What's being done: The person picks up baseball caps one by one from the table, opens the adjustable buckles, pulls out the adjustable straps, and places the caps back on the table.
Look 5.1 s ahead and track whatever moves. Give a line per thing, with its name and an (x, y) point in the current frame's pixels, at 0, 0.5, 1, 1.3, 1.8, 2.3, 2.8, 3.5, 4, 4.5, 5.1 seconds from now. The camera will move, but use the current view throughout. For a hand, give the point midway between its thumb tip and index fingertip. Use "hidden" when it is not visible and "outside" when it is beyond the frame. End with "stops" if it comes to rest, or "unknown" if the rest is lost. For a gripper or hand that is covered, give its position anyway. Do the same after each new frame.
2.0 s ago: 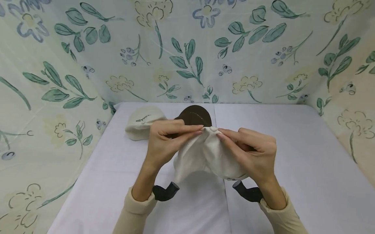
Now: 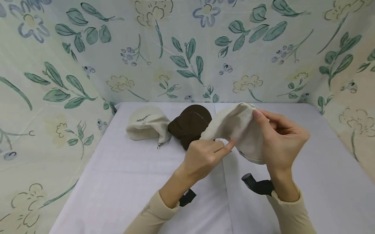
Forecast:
white baseball cap: (241, 131) (240, 132) (241, 134) (239, 135) (233, 141) (222, 146) (202, 139) (204, 137) (203, 131) stops
left hand: (237, 143) (237, 143) (236, 140) (236, 142) (230, 140) (219, 133) (204, 123) (202, 122) (210, 133) (215, 140) (210, 138)
right hand: (261, 112) (260, 113) (257, 115) (252, 117) (249, 115) (231, 124) (211, 153) (207, 154) (220, 143) (221, 142) (221, 140)

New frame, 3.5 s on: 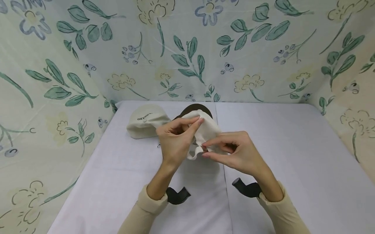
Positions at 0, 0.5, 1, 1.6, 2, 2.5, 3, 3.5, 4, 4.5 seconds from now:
white baseball cap: (205, 136) (204, 130) (205, 130) (204, 130) (202, 130) (202, 130) (200, 130) (200, 132) (200, 140) (204, 147)
left hand: (204, 121) (211, 132) (216, 140) (211, 137) (211, 140) (212, 139) (212, 138) (209, 133) (205, 126) (210, 129)
right hand: (208, 154) (221, 143) (222, 141) (222, 140) (219, 141) (222, 142) (220, 140) (222, 135) stops

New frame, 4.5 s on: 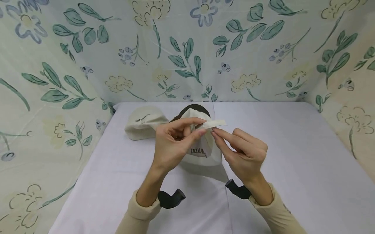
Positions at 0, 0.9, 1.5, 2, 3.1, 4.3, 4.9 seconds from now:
white baseball cap: (200, 146) (207, 150) (205, 147) (209, 150) (205, 156) (204, 158) (195, 158)
left hand: (207, 128) (209, 129) (209, 128) (211, 132) (212, 132) (203, 130) (197, 127)
right hand: (219, 133) (222, 132) (222, 133) (229, 129) (219, 137) (218, 138) (215, 140)

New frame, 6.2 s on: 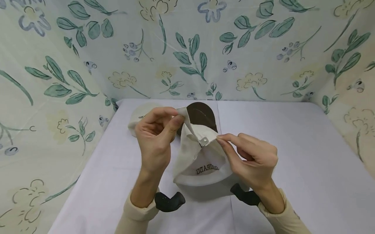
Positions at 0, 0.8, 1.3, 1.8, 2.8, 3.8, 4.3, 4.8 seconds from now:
white baseball cap: (204, 162) (223, 154) (229, 150) (228, 150) (229, 150) (226, 158) (218, 153) (218, 153)
left hand: (182, 115) (210, 127) (226, 136) (229, 135) (223, 129) stops
right hand: (224, 140) (250, 127) (258, 122) (254, 123) (251, 124) (235, 131) stops

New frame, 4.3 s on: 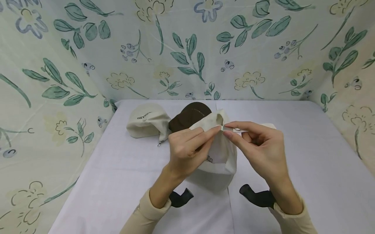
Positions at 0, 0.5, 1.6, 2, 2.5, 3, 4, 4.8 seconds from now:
white baseball cap: (214, 152) (214, 153) (214, 152) (218, 156) (216, 152) (216, 154) (216, 153) (206, 148)
left hand: (219, 131) (218, 130) (217, 130) (216, 130) (219, 131) (219, 133) (218, 140) (209, 128)

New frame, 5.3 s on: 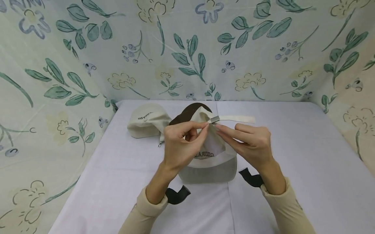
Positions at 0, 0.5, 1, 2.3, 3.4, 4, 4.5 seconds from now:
white baseball cap: (207, 147) (210, 147) (213, 148) (224, 148) (226, 145) (225, 151) (219, 150)
left hand: (211, 128) (214, 128) (214, 129) (216, 133) (206, 139) (204, 124) (206, 126)
right hand: (223, 132) (227, 126) (226, 128) (246, 118) (259, 109) (251, 121) (247, 131)

